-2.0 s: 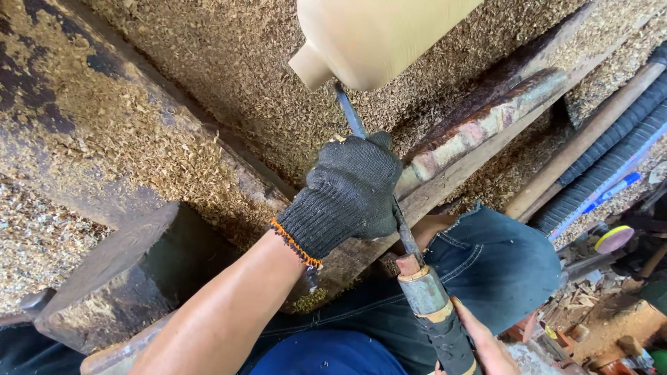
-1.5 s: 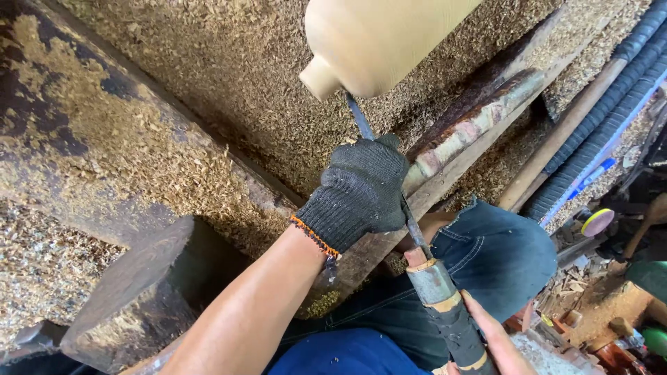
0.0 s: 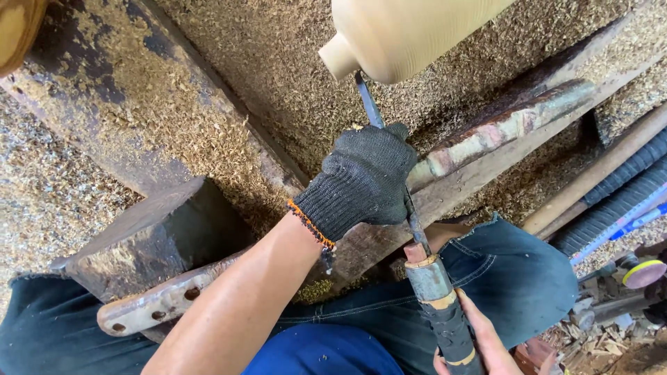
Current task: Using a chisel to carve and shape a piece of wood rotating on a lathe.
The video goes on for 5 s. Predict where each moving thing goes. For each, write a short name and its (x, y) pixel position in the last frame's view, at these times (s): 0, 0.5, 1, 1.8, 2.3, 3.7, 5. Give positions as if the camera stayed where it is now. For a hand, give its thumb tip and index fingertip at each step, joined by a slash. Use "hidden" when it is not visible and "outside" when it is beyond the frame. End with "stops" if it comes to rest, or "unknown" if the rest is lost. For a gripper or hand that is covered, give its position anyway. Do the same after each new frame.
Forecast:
long chisel with black-wrapped handle: (420, 240) (421, 238) (419, 240) (421, 242) (415, 243) (439, 253) (437, 248)

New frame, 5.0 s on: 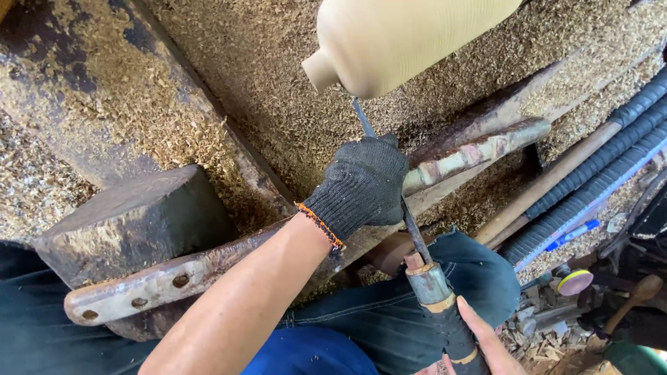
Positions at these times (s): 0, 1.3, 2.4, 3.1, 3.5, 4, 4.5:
long chisel with black-wrapped handle: (420, 246) (417, 249) (421, 246) (407, 257) (412, 254) (420, 241) (418, 244)
right hand: (449, 344)/(463, 303) (435, 357)/(456, 312) (448, 350)/(466, 301) outside/(436, 323) (425, 355)/(449, 312) (448, 340)/(462, 292) (439, 350)/(456, 300)

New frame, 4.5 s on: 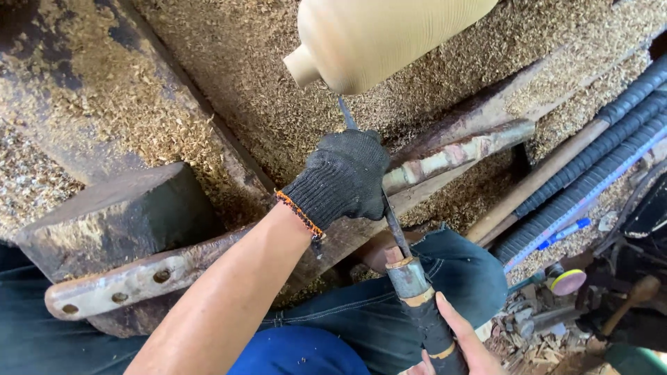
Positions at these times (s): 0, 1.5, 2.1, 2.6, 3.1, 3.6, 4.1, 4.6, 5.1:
long chisel with black-wrapped handle: (401, 242) hidden hidden (429, 236) (407, 227) (412, 226) (411, 230) (402, 237) (411, 230)
wooden tool rest bar with holes: (297, 214) (297, 214) (297, 214) (298, 232) (261, 232) stops
left hand: (370, 212)/(361, 180) (363, 134)/(337, 52) (437, 190)/(434, 128) (386, 184)/(398, 158) (369, 203)/(355, 177) (377, 206)/(362, 180) (379, 207)/(368, 176) (377, 209)/(374, 181) (378, 209)/(367, 182)

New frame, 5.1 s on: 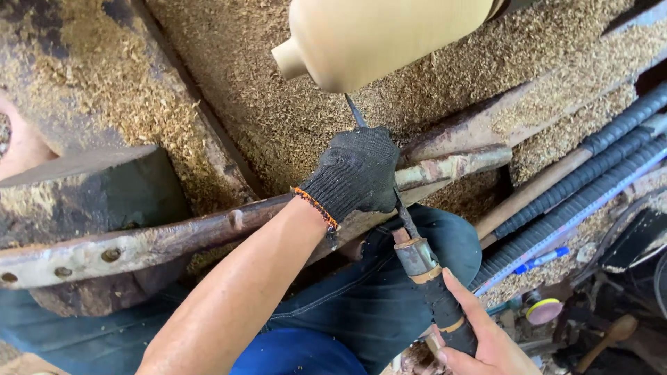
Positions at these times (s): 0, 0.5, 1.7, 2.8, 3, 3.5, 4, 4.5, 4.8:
long chisel with black-wrapped handle: (410, 226) (417, 215) (413, 222) (419, 257) (411, 252) (406, 233) (396, 223) stops
wooden tool rest bar with holes: (255, 214) (255, 214) (255, 214) (281, 206) (260, 200) (240, 201) stops
left hand: (380, 200)/(370, 173) (383, 197)/(368, 173) (382, 199)/(373, 173) (367, 211)/(418, 152) (368, 180)/(400, 146) (358, 160)/(360, 137) (359, 169)/(352, 145) (361, 173)/(347, 148) (359, 175)/(349, 149)
right hand: (445, 350)/(447, 275) (464, 333)/(458, 259) (447, 345)/(445, 274) (453, 318)/(435, 312) (465, 324)/(445, 315) (472, 293)/(445, 305) (461, 301)/(440, 315) (438, 350)/(450, 292) (440, 344)/(450, 287)

